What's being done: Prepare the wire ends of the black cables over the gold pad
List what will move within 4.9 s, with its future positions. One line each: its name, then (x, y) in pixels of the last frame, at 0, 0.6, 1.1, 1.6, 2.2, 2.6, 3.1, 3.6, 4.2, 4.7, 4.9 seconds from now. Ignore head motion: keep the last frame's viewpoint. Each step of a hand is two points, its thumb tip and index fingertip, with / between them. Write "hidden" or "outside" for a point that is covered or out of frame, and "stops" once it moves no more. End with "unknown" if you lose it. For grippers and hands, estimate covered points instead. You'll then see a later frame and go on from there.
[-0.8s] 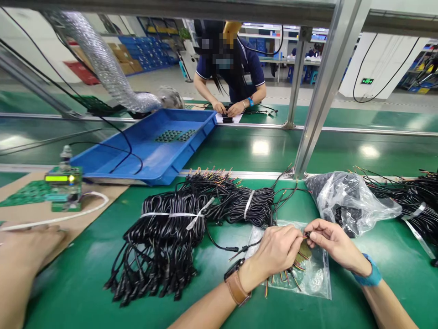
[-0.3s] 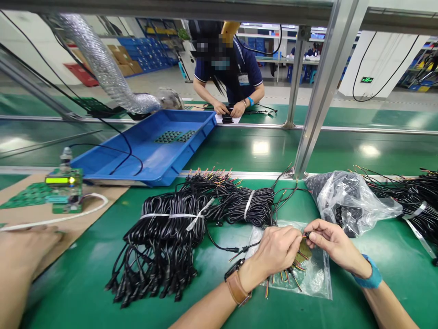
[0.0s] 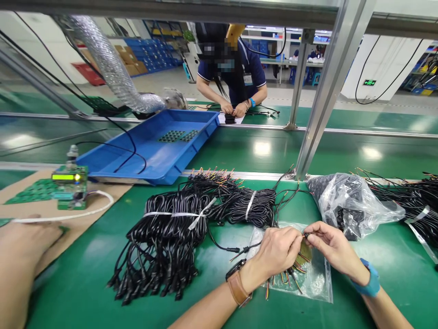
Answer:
black cable with stripped wire ends: (302, 237) (297, 236) (295, 237) (297, 235) (297, 238) (297, 238) (296, 239) (297, 238) (289, 249) hidden hidden
small black grommet: (307, 236) (301, 236) (298, 238) (300, 235) (299, 239) (298, 239) (297, 239) (298, 239) (295, 251) hidden hidden
left hand: (298, 238)/(298, 245) (295, 237)/(292, 242) (292, 235)/(292, 244) (292, 234)/(292, 242) (290, 237)/(291, 247) (293, 237)/(293, 244) (289, 237)/(290, 244) (291, 236)/(291, 244) (289, 246)/(285, 254) (286, 213)/(288, 211) (287, 206)/(291, 204)
right hand: (307, 238)/(304, 236) (304, 240)/(302, 240) (299, 241)/(296, 243) (301, 238)/(303, 241) (300, 243)/(300, 247) (299, 242)/(300, 245) (300, 243)/(301, 245) (298, 242)/(297, 238) (336, 218)/(335, 222) stops

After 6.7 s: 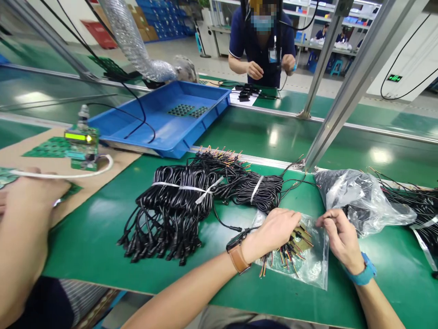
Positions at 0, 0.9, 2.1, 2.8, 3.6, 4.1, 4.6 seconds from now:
black cable with stripped wire ends: (301, 219) (305, 225) (301, 227) (300, 226) (301, 226) (301, 227) (296, 233)
small black grommet: (322, 222) (311, 225) (303, 227) (301, 227) (301, 227) (301, 228) hidden
left hand: (295, 223)/(296, 227) (305, 227)/(303, 234) (295, 226)/(296, 233) (293, 224)/(294, 230) (293, 223)/(294, 230) (294, 222)/(294, 229) (293, 230)/(292, 236)
right hand: (324, 220)/(321, 222) (313, 228)/(309, 224) (305, 231)/(303, 231) (304, 232)/(301, 232) (302, 231)/(302, 232) (308, 231)/(307, 223) (338, 213)/(339, 219)

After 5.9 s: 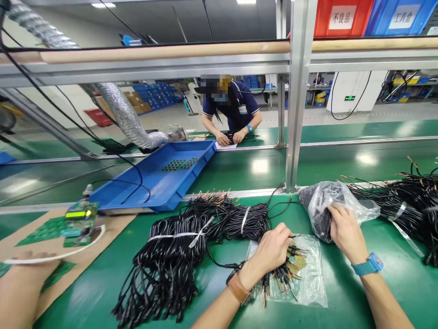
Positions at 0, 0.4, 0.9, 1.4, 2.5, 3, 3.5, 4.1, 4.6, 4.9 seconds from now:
black cable with stripped wire ends: (294, 236) (295, 240) (293, 235) (291, 247) (292, 245) (295, 248) (293, 241) stops
small black grommet: hidden hidden hidden hidden hidden (304, 230) (300, 237) (298, 239) stops
left hand: (287, 239)/(290, 241) (288, 243)/(291, 248) (286, 240)/(289, 246) (288, 252)/(288, 251) (286, 245)/(288, 249) (297, 251)/(300, 245) (293, 245)/(296, 249) stops
right hand: (336, 220)/(327, 213) (328, 222)/(322, 219) (330, 230)/(328, 229) (331, 225)/(326, 221) (301, 240)/(296, 246) (304, 232)/(303, 230) (300, 239)/(296, 234) (298, 243)/(295, 239) stops

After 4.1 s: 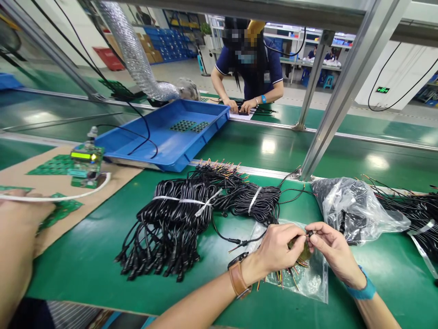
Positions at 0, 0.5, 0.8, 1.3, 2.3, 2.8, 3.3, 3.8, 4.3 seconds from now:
small black grommet: (310, 233) (310, 233) (309, 235) (308, 236) (303, 233) (303, 231) (300, 233) stops
left hand: (303, 237)/(304, 244) (302, 237)/(303, 245) (302, 236)/(302, 244) (301, 237)/(301, 246) (294, 231)/(297, 236) (295, 230)/(298, 235) (292, 231)/(294, 238) stops
right hand: (311, 237)/(306, 231) (310, 238)/(305, 231) (310, 240)/(304, 234) (308, 239)/(302, 235) (304, 238)/(300, 235) (304, 235)/(302, 233) (302, 238)/(299, 237) (301, 236)/(298, 234) (300, 237)/(299, 239)

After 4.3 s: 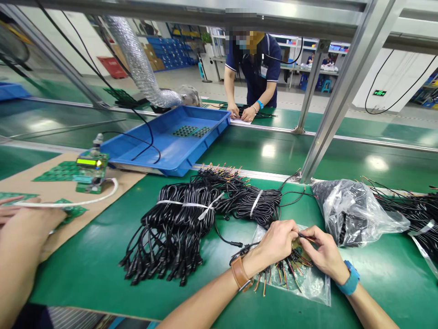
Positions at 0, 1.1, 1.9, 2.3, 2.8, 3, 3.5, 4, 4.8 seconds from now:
black cable with stripped wire ends: hidden hidden hidden hidden hidden hidden (299, 187) (298, 239) (298, 236)
left hand: (293, 235)/(296, 240) (294, 233)/(294, 243) (294, 236)/(296, 246) (292, 236)/(298, 245) (294, 235)/(299, 241) (294, 246)/(290, 259) (302, 200)/(301, 198) (293, 235)/(291, 241) (289, 235)/(290, 241)
right hand: (302, 239)/(301, 242) (301, 239)/(299, 239) (341, 221)/(338, 219) (343, 224)/(339, 219) (347, 218)/(343, 215) (348, 214)/(344, 216) (345, 215)/(343, 213) (327, 237)/(321, 232) (309, 241)/(302, 244)

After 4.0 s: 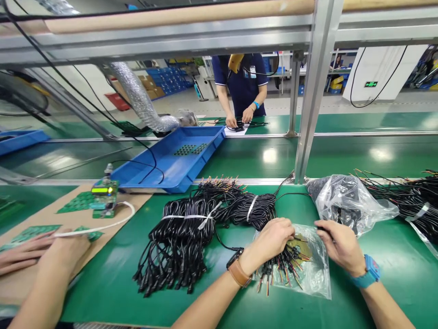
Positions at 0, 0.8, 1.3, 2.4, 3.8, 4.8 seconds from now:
left hand: (290, 234)/(289, 240) (288, 235)/(290, 240) (298, 240)/(302, 238) (299, 234)/(300, 239) (291, 231)/(293, 233) (290, 231)/(292, 233)
right hand: (320, 232)/(314, 227) (304, 237)/(299, 242) (316, 222)/(313, 221) (304, 235)/(302, 233) (299, 235)/(298, 233) (299, 235)/(299, 234)

